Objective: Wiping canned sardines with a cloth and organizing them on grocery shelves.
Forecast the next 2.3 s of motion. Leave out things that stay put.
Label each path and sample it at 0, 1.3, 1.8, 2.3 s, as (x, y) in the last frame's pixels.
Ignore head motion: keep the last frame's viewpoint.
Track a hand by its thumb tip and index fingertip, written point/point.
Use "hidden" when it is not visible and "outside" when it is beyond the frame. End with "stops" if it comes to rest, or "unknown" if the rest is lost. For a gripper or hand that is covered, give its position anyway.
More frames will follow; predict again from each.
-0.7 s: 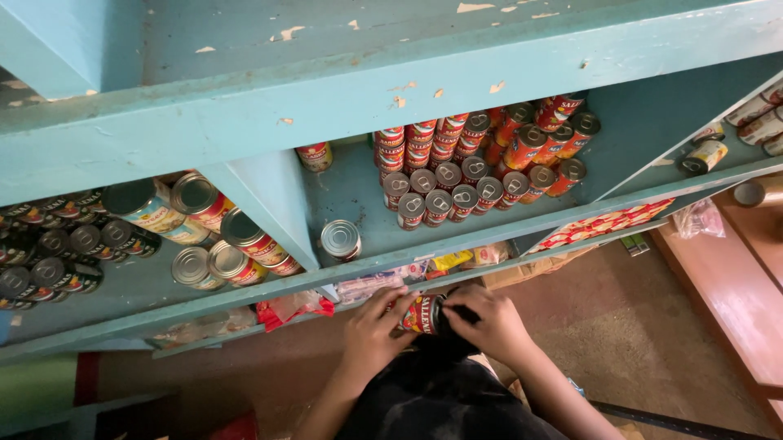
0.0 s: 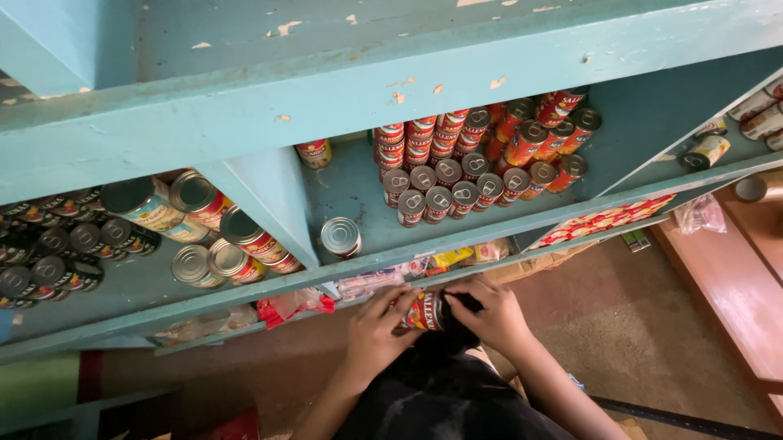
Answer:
left hand: (420, 332)/(418, 290) (421, 317)/(417, 286) (422, 317)/(420, 285) (433, 319)/(430, 287)

